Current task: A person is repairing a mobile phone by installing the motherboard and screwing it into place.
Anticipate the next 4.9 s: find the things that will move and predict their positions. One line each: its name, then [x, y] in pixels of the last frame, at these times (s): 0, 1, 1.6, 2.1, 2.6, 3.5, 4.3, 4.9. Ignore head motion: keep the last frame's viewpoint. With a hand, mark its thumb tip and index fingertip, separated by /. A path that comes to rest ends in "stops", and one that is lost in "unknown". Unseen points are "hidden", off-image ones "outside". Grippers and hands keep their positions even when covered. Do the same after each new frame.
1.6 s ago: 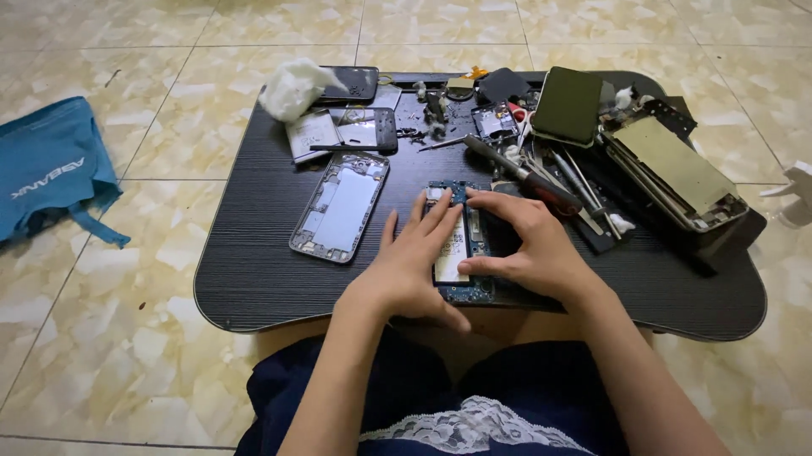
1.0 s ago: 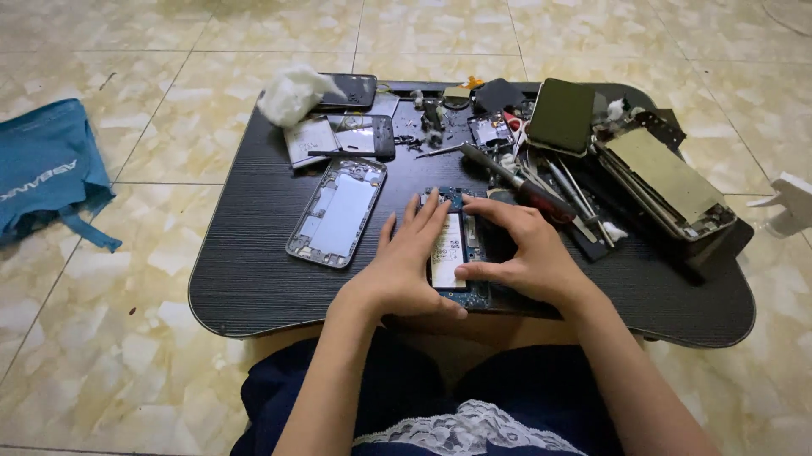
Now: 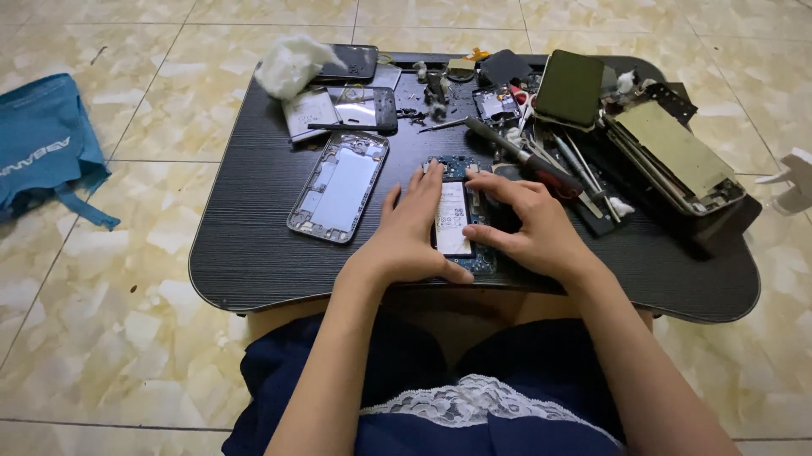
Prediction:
left hand: [469, 284]/[438, 168] [462, 266]/[447, 165] [461, 273]/[451, 172] [490, 267]/[454, 174] [487, 192]/[445, 159] [483, 190]/[444, 160] [467, 179]/[431, 155] [461, 178]/[434, 163]

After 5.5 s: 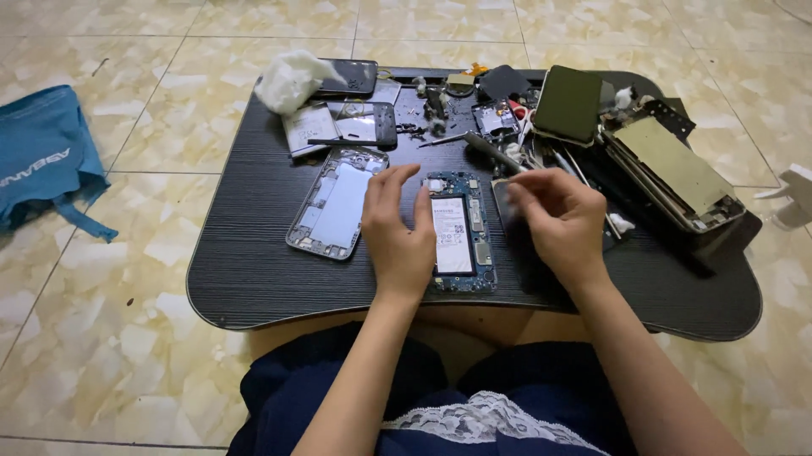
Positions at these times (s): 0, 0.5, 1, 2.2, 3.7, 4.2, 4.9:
small white cotton wad: [622, 224] [622, 224] [622, 224] [609, 224] [464, 181] [459, 182] [445, 172]
left hand: [423, 186]/[419, 162] [409, 182]/[419, 180] [414, 195]/[415, 178] [416, 186]/[419, 185] [506, 255]/[444, 179] stops
right hand: [510, 189]/[511, 182] [536, 171]/[525, 209] [537, 174]/[527, 195] [611, 221]/[618, 215] [470, 182]/[468, 161] [468, 187]/[462, 167] [455, 174]/[452, 156]

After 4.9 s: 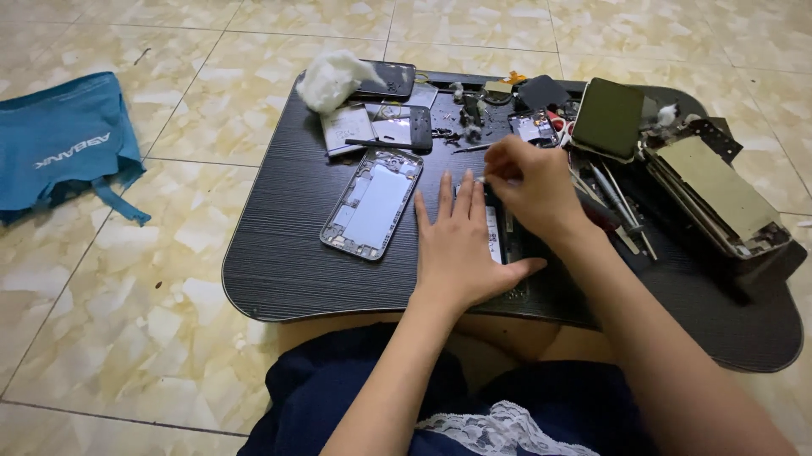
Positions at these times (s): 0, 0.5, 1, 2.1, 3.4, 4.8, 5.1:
small white cotton wad: [483, 180] [524, 167] [518, 177] [548, 202] [548, 203] [517, 253] [518, 261]
left hand: [542, 269]/[478, 187] [541, 265]/[478, 187] [539, 266]/[478, 187] [545, 260]/[480, 186] [519, 310]/[498, 199] [503, 302]/[493, 215] [502, 301]/[492, 215]
right hand: [490, 183]/[488, 165] [528, 165]/[519, 163] [521, 185]/[513, 169] [543, 203]/[554, 193] [547, 204]/[557, 194] [521, 262]/[517, 237] [519, 266]/[518, 246]

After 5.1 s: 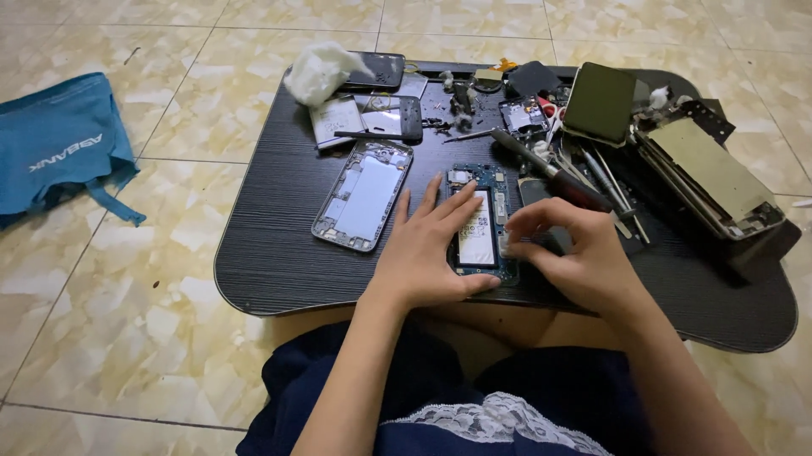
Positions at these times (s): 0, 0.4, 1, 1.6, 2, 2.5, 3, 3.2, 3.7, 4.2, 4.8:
small white cotton wad: [506, 244] [471, 261] [478, 266] [500, 249] [508, 242] [534, 204] [539, 205] stops
left hand: [492, 286]/[482, 201] [477, 285]/[483, 199] [485, 288]/[483, 201] [491, 289]/[481, 199] [494, 289]/[482, 200] [492, 291]/[480, 201] [466, 221]/[446, 172] [435, 202]/[435, 180] [437, 202]/[439, 192] [436, 198]/[440, 198] [460, 230]/[465, 212]
right hand: [509, 251]/[507, 231] [475, 276]/[469, 248] [485, 272]/[477, 244] [511, 261]/[505, 243] [516, 257]/[507, 235] [535, 211]/[542, 193] [541, 210]/[549, 193] stops

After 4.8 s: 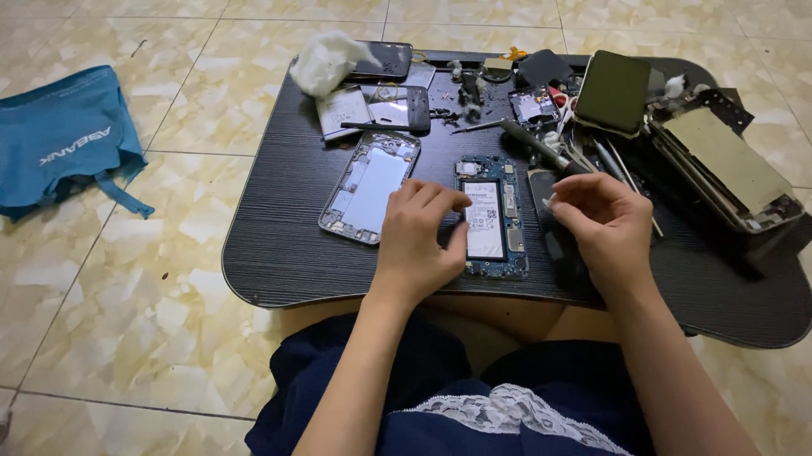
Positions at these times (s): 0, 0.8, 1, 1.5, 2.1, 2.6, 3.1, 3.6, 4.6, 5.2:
left hand: [467, 224]/[472, 206] [476, 239]/[484, 209] [476, 243]/[483, 211] [476, 280]/[484, 216] [478, 283]/[485, 222] [478, 278]/[485, 222] [478, 279]/[473, 261] [478, 278]/[475, 260] [479, 282]/[472, 266] [481, 281]/[473, 266]

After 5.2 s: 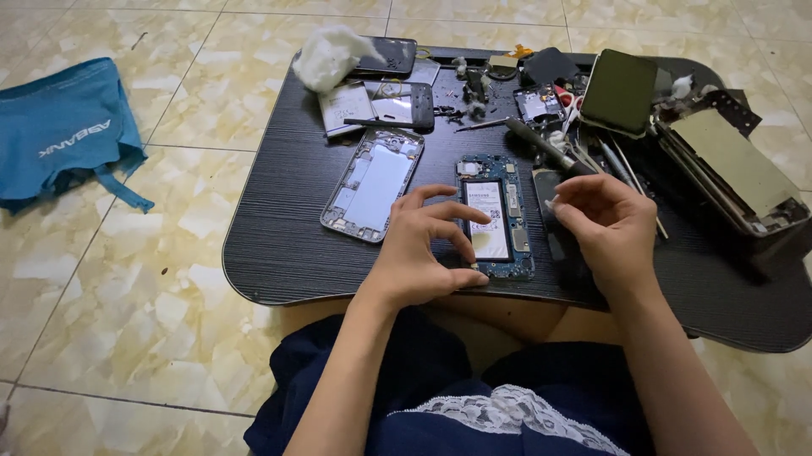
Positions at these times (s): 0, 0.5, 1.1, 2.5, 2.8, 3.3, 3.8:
blue phone motherboard: [516, 215] [516, 215] [516, 215] [516, 217] [518, 215] [526, 204] [538, 202]
small white cotton wad: [552, 204] [552, 203] hidden [646, 175] stops
left hand: [485, 281]/[476, 266] [487, 279]/[476, 266] [481, 287]/[470, 272] [489, 280]/[478, 268] [489, 281]/[478, 266] [495, 279]/[481, 255] [494, 271]/[479, 239]
right hand: [556, 209]/[557, 191] [557, 209]/[558, 193] [598, 199]/[592, 185] [514, 238]/[536, 239] [516, 237]/[537, 238] [531, 223]/[540, 228] [543, 215]/[554, 225]

